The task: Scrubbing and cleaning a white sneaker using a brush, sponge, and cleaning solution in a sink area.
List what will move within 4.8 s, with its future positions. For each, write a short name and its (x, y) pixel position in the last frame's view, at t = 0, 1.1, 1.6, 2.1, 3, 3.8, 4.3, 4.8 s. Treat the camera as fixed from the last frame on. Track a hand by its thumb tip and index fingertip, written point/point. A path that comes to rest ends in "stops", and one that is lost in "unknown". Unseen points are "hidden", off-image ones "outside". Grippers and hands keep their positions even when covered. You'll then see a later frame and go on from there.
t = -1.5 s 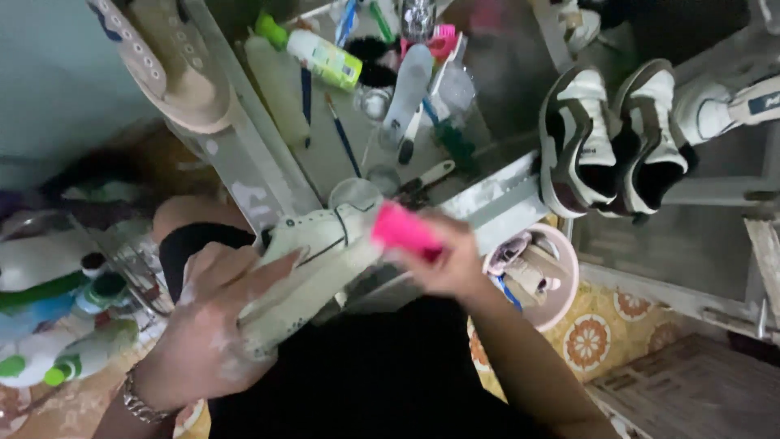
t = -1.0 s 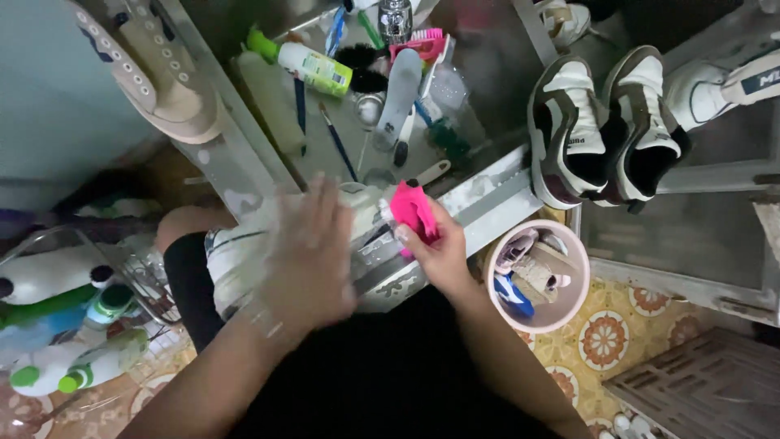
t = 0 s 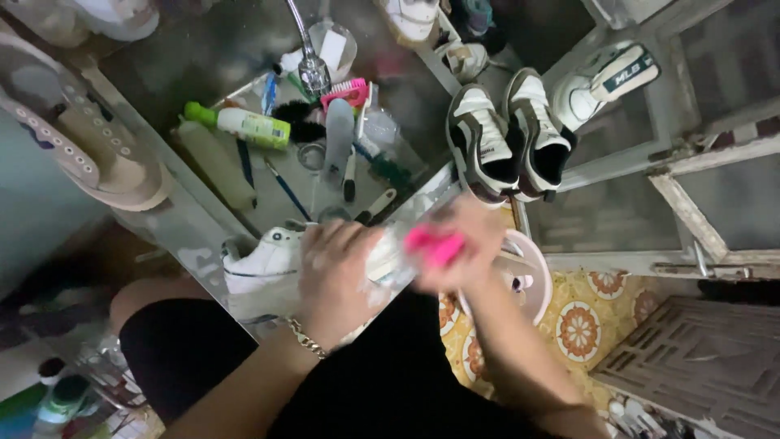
white sneaker with dark trim: (299, 262) (316, 249) (331, 248) (323, 267) (315, 279) (309, 278) (305, 289) (297, 294)
pink scrub brush: (431, 245) (443, 221) (425, 241) (370, 305) (360, 300) (333, 352) (343, 304) (366, 254)
left hand: (389, 274)/(381, 232) (385, 265)/(364, 239) (383, 276)/(362, 256) (365, 292)/(344, 261) (325, 330)/(315, 285) (300, 333)/(302, 306) (313, 364)/(284, 325) (280, 368)/(263, 331)
right hand: (417, 253)/(425, 240) (413, 242)/(430, 222) (400, 261)/(418, 248) (356, 297)/(373, 284) (339, 321)/(349, 304) (322, 355)/(328, 326) (336, 295)/(339, 292) (357, 260)/(361, 260)

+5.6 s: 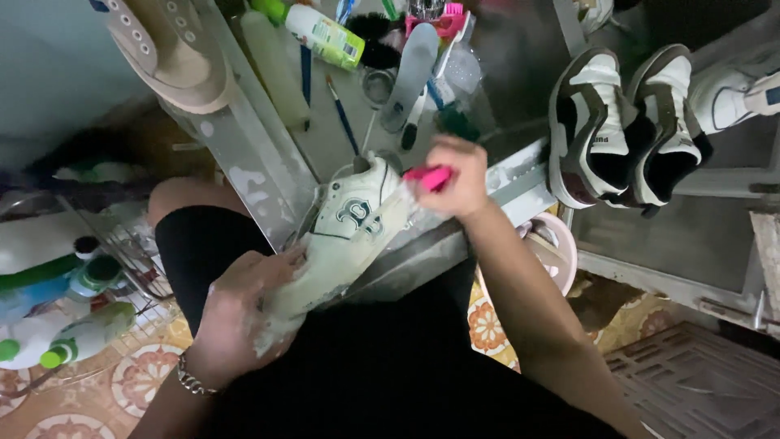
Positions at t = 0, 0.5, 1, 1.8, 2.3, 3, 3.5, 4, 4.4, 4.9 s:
white sneaker with dark trim: (341, 244) (342, 240) (332, 245) (346, 237) (355, 237) (360, 221) (376, 225) (360, 217) (436, 226) (409, 218)
pink scrub brush: (427, 179) (417, 197) (402, 223) (433, 222) (500, 235) (482, 254) (503, 233) (507, 243) (529, 215) (473, 237)
left hand: (305, 315)/(294, 277) (302, 306)/(300, 249) (300, 312)/(288, 273) (334, 276)/(348, 215) (409, 271)/(450, 182) (419, 256)/(466, 178) (431, 250)/(475, 184) (427, 239)/(447, 175) (445, 276)/(448, 198) (424, 231)/(417, 185)
right hand: (407, 182)/(427, 191) (404, 198)/(423, 200) (394, 217)/(413, 215) (420, 217)/(437, 220) (480, 233)/(493, 224) (467, 254)/(485, 241) (484, 234)/(506, 223) (473, 278)/(484, 249) (507, 208)/(526, 211) (444, 245)/(463, 241)

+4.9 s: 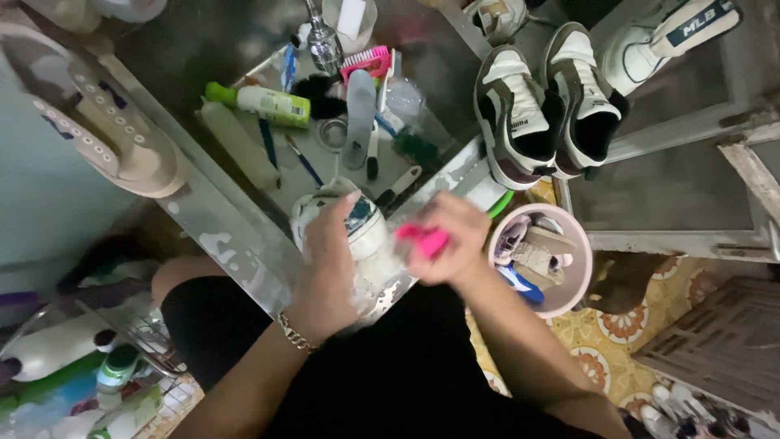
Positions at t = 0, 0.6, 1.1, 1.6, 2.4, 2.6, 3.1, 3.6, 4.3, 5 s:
white sneaker with dark trim: (353, 238) (361, 242) (361, 243) (354, 235) (355, 229) (358, 240) (343, 239) (318, 257) (309, 264) (324, 273)
pink scrub brush: (420, 240) (426, 237) (427, 248) (404, 279) (378, 277) (412, 233) (414, 259) (367, 346) (364, 275) (364, 265)
left hand: (371, 246)/(353, 208) (370, 261)/(366, 200) (377, 288)/(370, 196) (385, 287)/(360, 197) (393, 262)/(339, 195) (344, 195)/(349, 200) (293, 206)/(329, 210) (349, 297)/(271, 227) (277, 271)/(279, 250) (336, 283)/(306, 262)
right hand: (395, 255)/(413, 247) (403, 255)/(421, 248) (400, 262)/(414, 248) (394, 275)/(406, 258) (451, 225)/(440, 232) (392, 239)/(411, 236) (401, 275)/(386, 213) (353, 357)/(324, 318) (336, 282)/(358, 279) (342, 265)/(362, 279)

